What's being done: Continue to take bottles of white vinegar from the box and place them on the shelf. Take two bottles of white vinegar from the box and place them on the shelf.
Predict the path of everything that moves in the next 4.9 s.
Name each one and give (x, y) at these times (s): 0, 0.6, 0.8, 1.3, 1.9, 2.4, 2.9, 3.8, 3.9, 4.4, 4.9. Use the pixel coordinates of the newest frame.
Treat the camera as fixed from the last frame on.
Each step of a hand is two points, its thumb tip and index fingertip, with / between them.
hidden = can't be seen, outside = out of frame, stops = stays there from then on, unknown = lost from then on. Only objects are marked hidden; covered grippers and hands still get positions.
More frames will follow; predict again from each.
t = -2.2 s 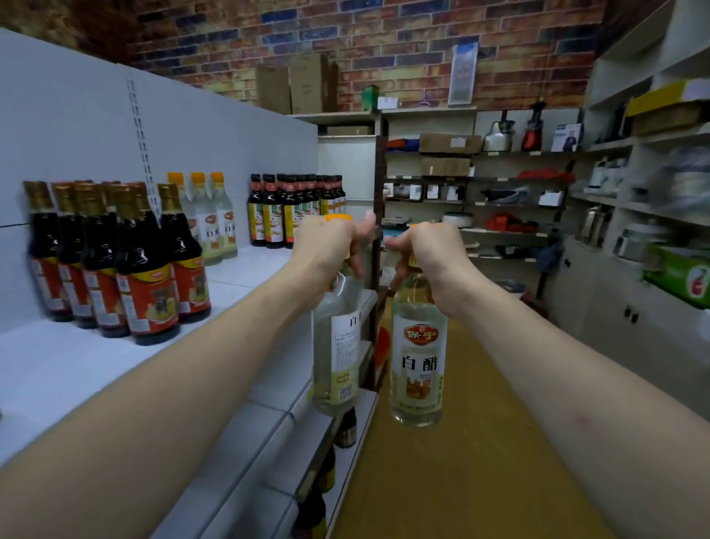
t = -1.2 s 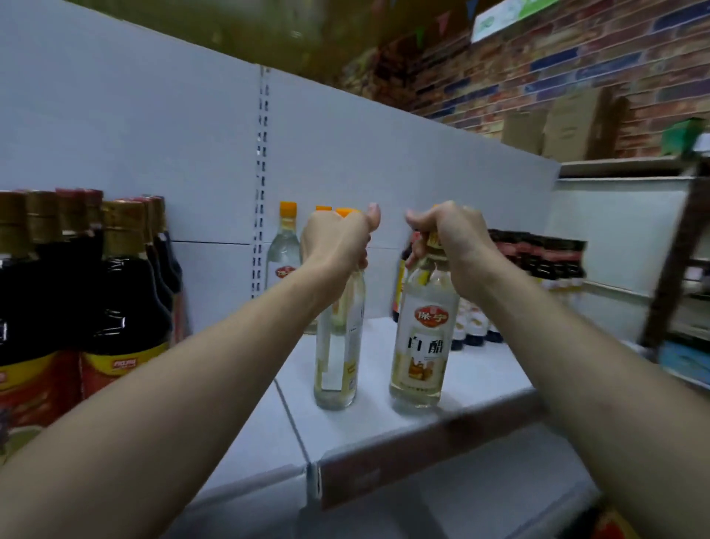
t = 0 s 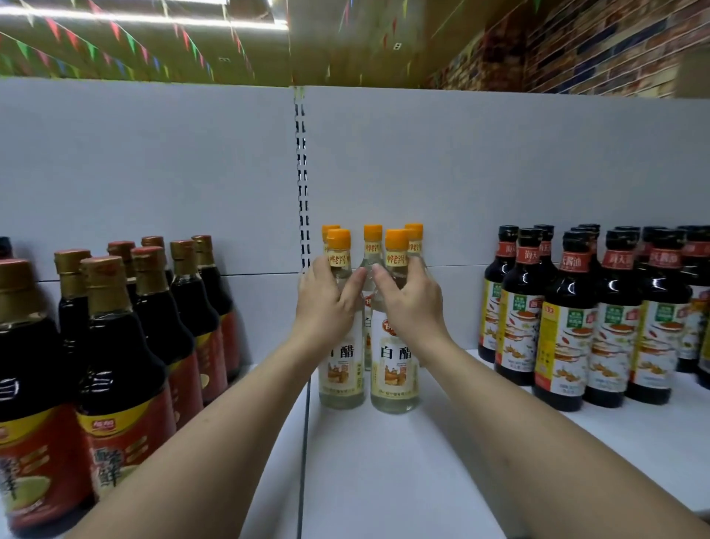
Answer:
white vinegar bottle with orange cap: (341, 333) (339, 327) (339, 327) (337, 325) (350, 350) (350, 350) hidden hidden hidden hidden hidden
white vinegar bottle with orange cap: (395, 333) (382, 322) (380, 321) (378, 319) (405, 335) (405, 335) hidden hidden hidden hidden hidden
left hand: (365, 262)/(348, 266) (358, 264)/(333, 261) (356, 262)/(330, 259) (348, 260)/(330, 258) (387, 269)/(331, 219) (92, 330)/outside unknown
right hand: (375, 259)/(386, 262) (369, 258)/(381, 263) (369, 258)/(378, 266) (367, 259)/(379, 263) (392, 278)/(423, 243) (45, 419)/(115, 227) unknown

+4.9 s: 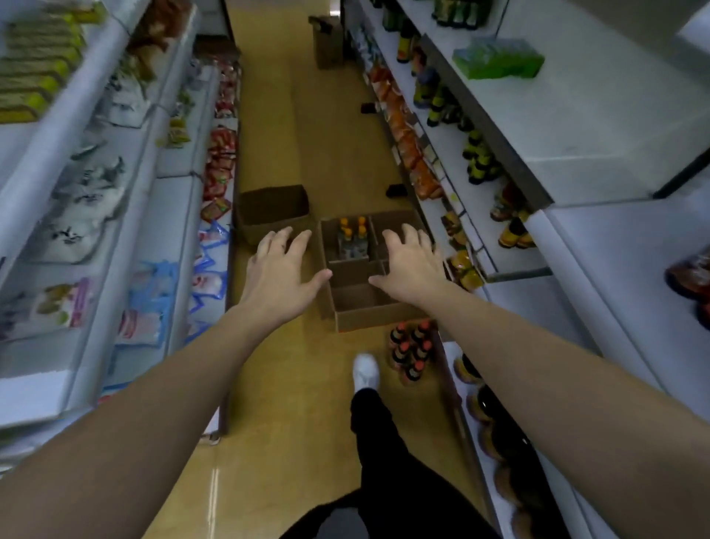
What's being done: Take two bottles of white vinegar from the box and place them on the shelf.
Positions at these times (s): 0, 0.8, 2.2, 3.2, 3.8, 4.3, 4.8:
white vinegar bottle with orange cap: (347, 244) (347, 244) (345, 246) (367, 128) outside outside hidden
white vinegar bottle with orange cap: (362, 242) (362, 242) (362, 241) (406, 128) outside outside hidden
left hand: (328, 266)/(303, 228) (347, 188)/(341, 177) (349, 244)/(350, 243) (394, 101)/(384, 111) outside unknown
right hand: (369, 276)/(387, 229) (357, 188)/(370, 177) (358, 225)/(359, 235) (412, 89)/(412, 108) outside unknown

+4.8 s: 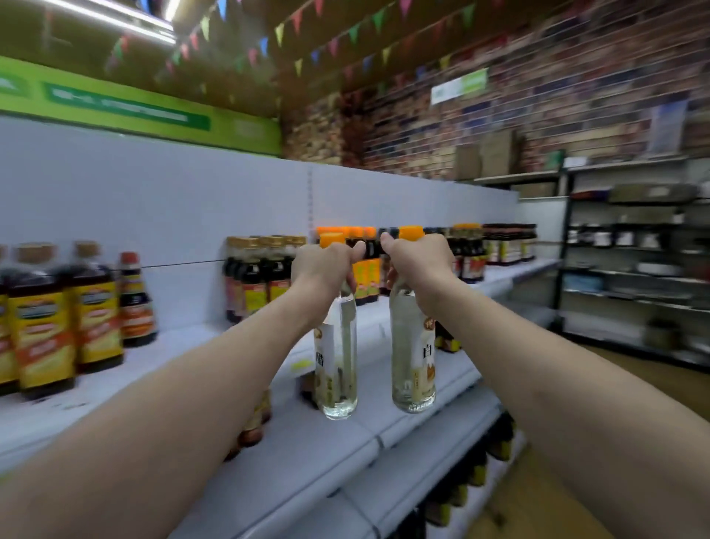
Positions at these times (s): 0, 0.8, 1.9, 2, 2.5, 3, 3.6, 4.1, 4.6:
white vinegar bottle with orange cap: (335, 336) (490, 284) (564, 271) (558, 265) (531, 246) (515, 244) (501, 246) stops
white vinegar bottle with orange cap: (413, 331) (541, 291) (602, 273) (595, 269) (557, 244) (528, 243) (511, 246) (498, 245) (494, 245)
left hand: (359, 248)/(356, 282) (524, 233)/(509, 251) (581, 235)/(578, 248) (574, 233)/(571, 244) (543, 220)/(539, 227) (507, 223)/(507, 229) (489, 227)/(486, 235) (489, 227)/(482, 235) (483, 231)/(478, 233)
right hand: (386, 232)/(406, 257) (538, 240)/(541, 246) (592, 242)/(591, 249) (583, 240)/(584, 245) (547, 222)/(548, 224) (511, 227)/(512, 228) (493, 227)/(494, 235) (485, 228)/(483, 231) (479, 229)/(478, 231)

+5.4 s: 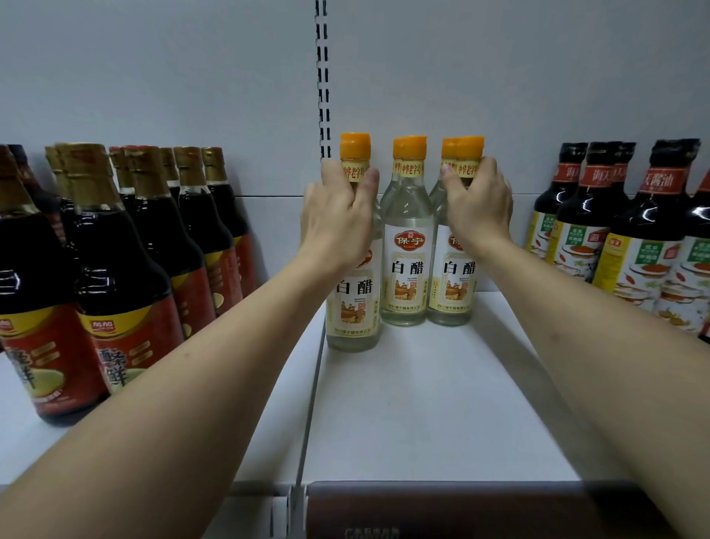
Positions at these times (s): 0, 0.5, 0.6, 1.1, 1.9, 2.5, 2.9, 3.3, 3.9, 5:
white vinegar bottle with orange cap: (456, 242) (457, 243) (458, 243) (481, 243) (481, 243) hidden hidden hidden hidden hidden
left hand: (369, 163)/(355, 178) (375, 164)/(363, 181) (374, 166)/(363, 182) (400, 124)/(328, 62) unknown
right hand: (449, 161)/(463, 169) (450, 160)/(467, 170) (451, 161)/(469, 175) (467, 126)/(499, 114) outside unknown

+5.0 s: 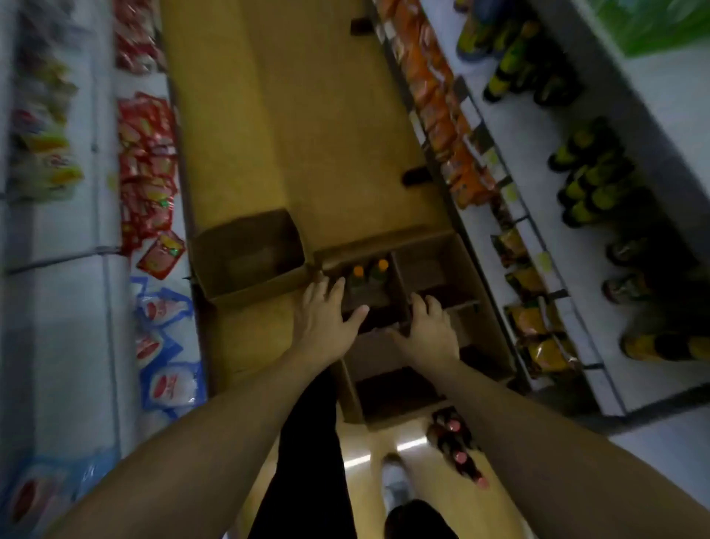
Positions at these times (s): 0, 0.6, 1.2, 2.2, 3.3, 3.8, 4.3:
white vinegar bottle with orange cap: (357, 281) (357, 281) (357, 286) (381, 249) hidden hidden hidden
white vinegar bottle with orange cap: (378, 275) (378, 275) (381, 279) (473, 270) hidden hidden hidden
left hand: (365, 300)/(338, 273) (358, 286)/(350, 272) (361, 283)/(360, 275) (460, 201)/(409, 223) unknown
right hand: (386, 327)/(414, 293) (368, 274)/(386, 273) (373, 268)/(377, 268) (507, 196)/(513, 240) unknown

